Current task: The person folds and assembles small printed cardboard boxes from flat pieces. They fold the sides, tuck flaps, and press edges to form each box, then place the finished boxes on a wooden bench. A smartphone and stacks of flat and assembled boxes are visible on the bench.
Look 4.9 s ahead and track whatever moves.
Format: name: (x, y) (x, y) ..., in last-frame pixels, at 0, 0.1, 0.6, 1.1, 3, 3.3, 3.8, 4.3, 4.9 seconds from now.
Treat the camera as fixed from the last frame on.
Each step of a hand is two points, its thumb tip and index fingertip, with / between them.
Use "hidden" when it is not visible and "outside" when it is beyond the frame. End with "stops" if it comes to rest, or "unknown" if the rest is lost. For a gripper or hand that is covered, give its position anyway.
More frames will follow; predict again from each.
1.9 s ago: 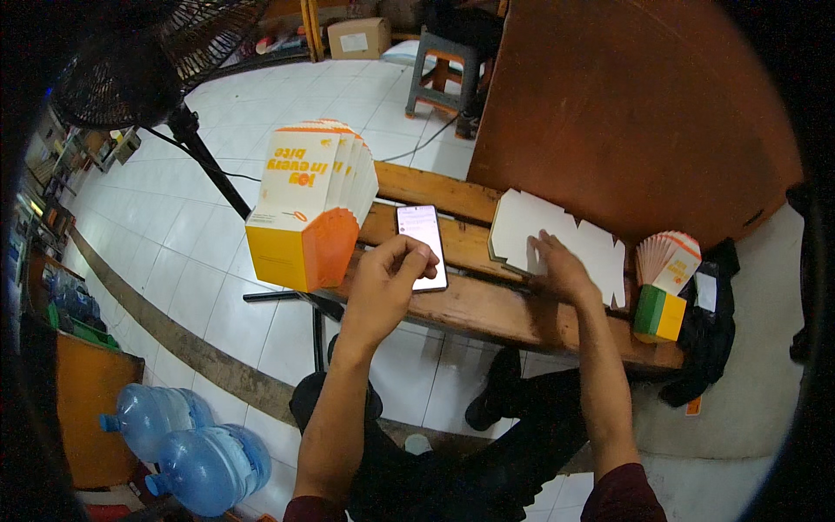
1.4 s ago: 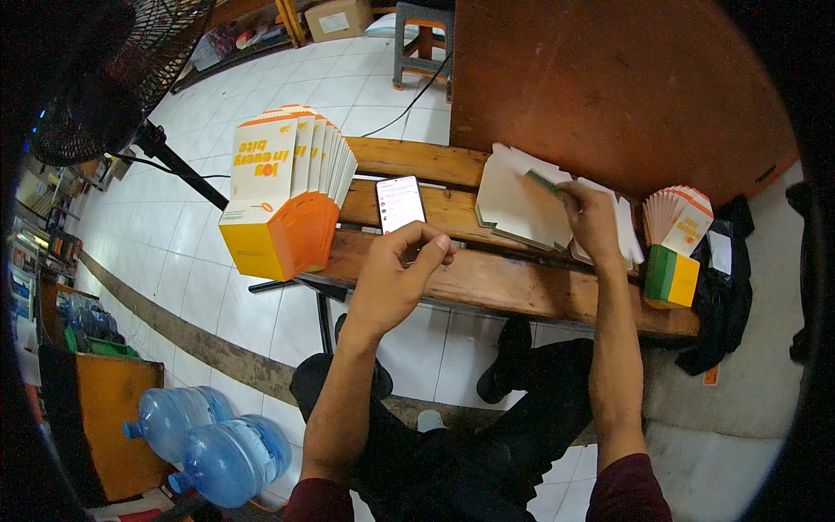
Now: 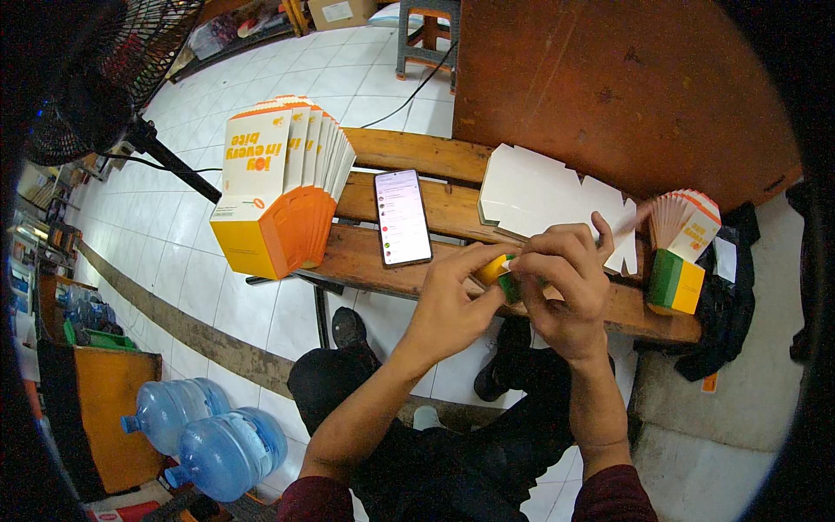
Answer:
printed cardboard food box: (511, 271) (507, 272) (512, 271) (511, 281) (556, 274) (460, 295) (449, 266) (487, 248) (482, 245)
left hand: (500, 284)/(511, 246) (503, 282)/(515, 243) (505, 278)/(517, 246) (505, 283)/(517, 250) (530, 319)/(522, 278) (503, 375)/(481, 315) (450, 261)/(442, 241) (490, 271)/(492, 253) (487, 275)/(488, 256)
right hand: (521, 270)/(520, 266) (519, 276)/(520, 265) (530, 273)/(531, 265) (529, 275)/(534, 268) (592, 301)/(643, 249) (527, 379)/(555, 322) (527, 278)/(528, 272) (512, 277)/(521, 274) (504, 278)/(514, 280)

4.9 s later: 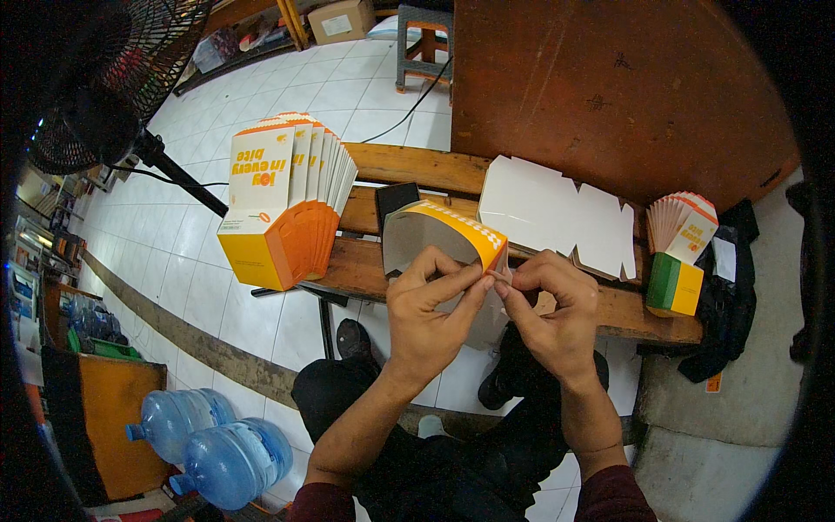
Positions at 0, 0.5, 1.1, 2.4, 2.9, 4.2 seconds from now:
printed cardboard food box: (459, 251) (462, 248) (453, 242) (409, 212) (400, 261) (453, 190)
left hand: (484, 283)/(484, 265) (484, 284)/(489, 263) (478, 277)/(479, 257) (432, 239)/(422, 218) (468, 279)/(471, 267) (441, 258)/(439, 233)
right hand: (501, 286)/(510, 288) (505, 284)/(516, 287) (501, 284)/(505, 277) (522, 275)/(523, 224) (523, 264)/(523, 257) (554, 228)/(555, 191)

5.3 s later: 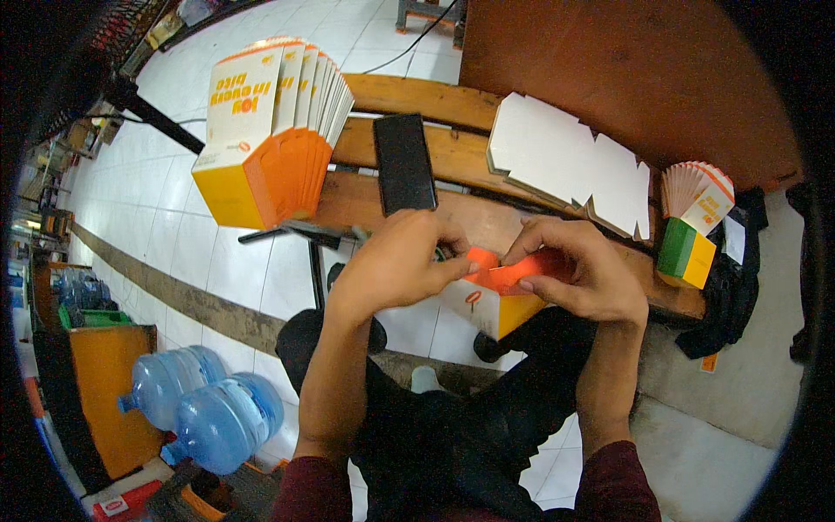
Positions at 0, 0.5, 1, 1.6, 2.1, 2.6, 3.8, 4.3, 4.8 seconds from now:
printed cardboard food box: (498, 290) (488, 284) (498, 282) (500, 250) (523, 224) (538, 183) (519, 191) (531, 210) (478, 153)
left hand: (468, 269)/(457, 258) (470, 268)/(467, 266) (473, 265)/(474, 252) (476, 237)/(466, 197) (505, 212)/(497, 197) (494, 231)/(513, 197) (506, 261)/(520, 229) (489, 223)/(496, 215) (486, 204)/(487, 197)
right hand: (523, 286)/(518, 262) (504, 279)/(503, 279) (503, 274)/(497, 257) (569, 200)/(570, 154) (547, 196)/(555, 184) (530, 228)/(529, 225) (519, 248)/(526, 191) (575, 209)/(589, 164) (515, 250)/(529, 203)

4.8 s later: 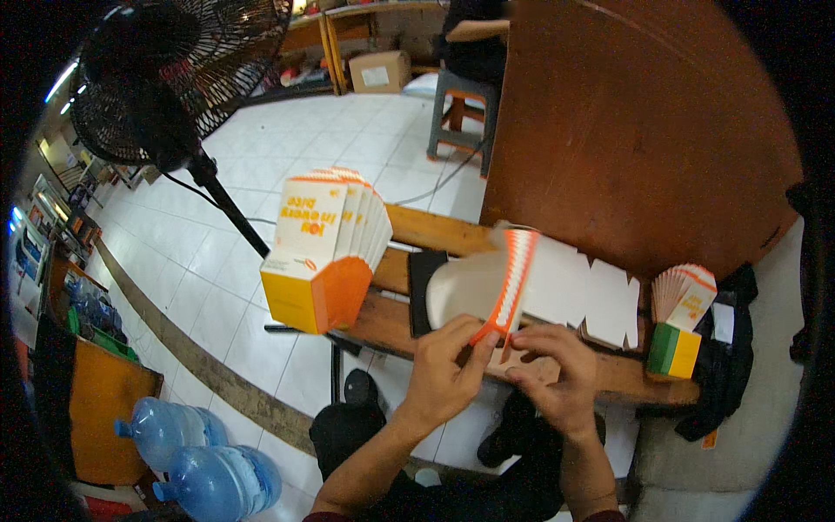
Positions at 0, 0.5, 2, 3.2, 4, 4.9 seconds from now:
printed cardboard food box: (489, 298) (480, 365) (491, 320) (510, 363) (499, 395) (499, 404)
left hand: (493, 335)/(494, 329) (491, 338)/(494, 328) (499, 336)/(502, 314) (461, 328)/(468, 296) (458, 306)/(472, 328) (476, 320)/(480, 342)
right hand: (512, 367)/(524, 334) (529, 351)/(529, 340) (512, 336)/(517, 330) (529, 320)/(526, 308) (525, 323)/(506, 336) (537, 327)/(524, 355)

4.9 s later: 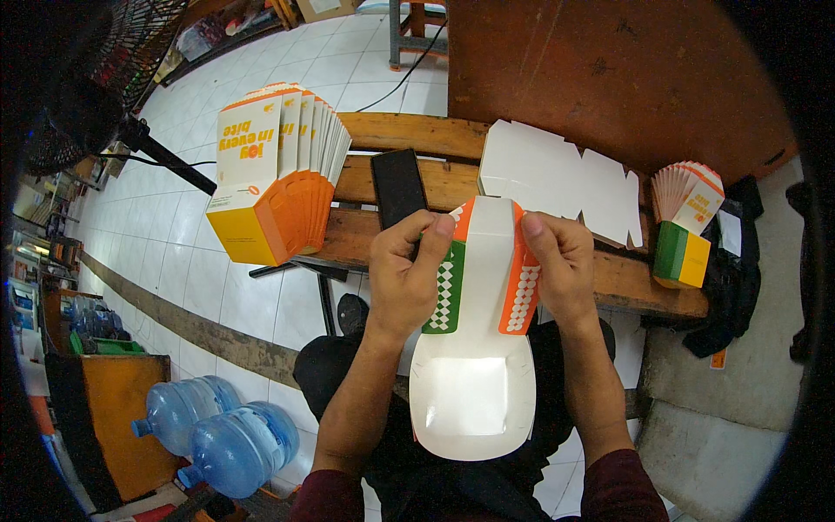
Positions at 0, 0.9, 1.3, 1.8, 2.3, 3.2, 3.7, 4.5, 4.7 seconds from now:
printed cardboard food box: (476, 326) (455, 227) (482, 235) (504, 270) (691, 237) stops
printed cardboard food box: (561, 180) (561, 180) (561, 180) (561, 180) (561, 180) (556, 182) (557, 180) (587, 212) (523, 230)
left hand: (447, 216)/(457, 243) (400, 193)/(413, 195) (425, 206)/(431, 224) (454, 232)/(470, 199) (474, 226)/(484, 196) (447, 218)/(461, 205) (422, 234)/(434, 223) (494, 247)/(495, 238) (471, 218)/(471, 221)
right hand: (525, 218)/(514, 255) (502, 202)/(480, 213) (524, 198)/(500, 214) (556, 283)/(516, 255) (687, 259)/(716, 250) (548, 210)/(546, 160) (554, 146)/(559, 142) (540, 218)/(543, 203) (526, 254)/(522, 247)

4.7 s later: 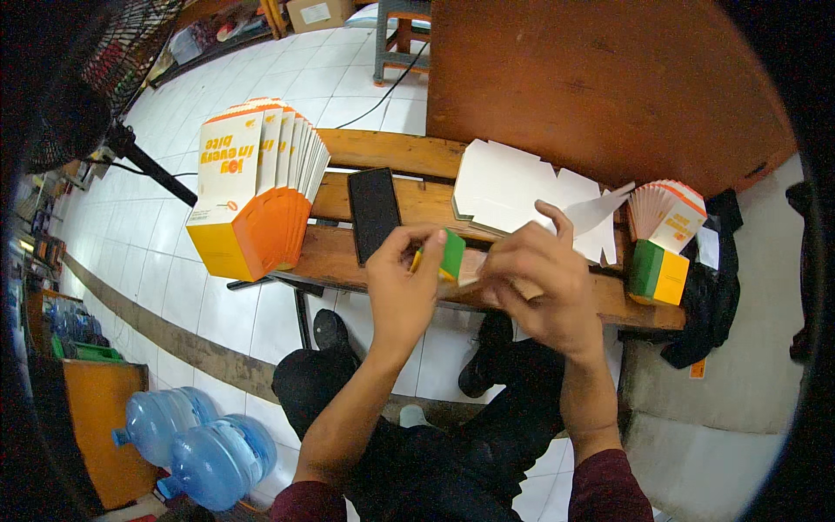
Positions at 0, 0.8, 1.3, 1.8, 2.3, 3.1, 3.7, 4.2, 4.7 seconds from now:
printed cardboard food box: (489, 254) (408, 244) (416, 244) (380, 253) (378, 291) (427, 270) (416, 249) (406, 249) (379, 250)
left hand: (443, 239)/(443, 242) (450, 287)/(475, 250) (455, 299)/(479, 252) (401, 266)/(392, 225) (482, 387)/(414, 298) (433, 252)/(432, 232) (449, 263)/(451, 240) (453, 274)/(458, 245) (476, 302)/(490, 274)
right hand: (496, 275)/(492, 269) (486, 279)/(482, 282) (494, 280)/(489, 252) (442, 313)/(449, 257) (476, 348)/(479, 307) (491, 256)/(500, 252) (469, 268)/(481, 267) (469, 265)/(475, 262) (518, 255)/(509, 200)

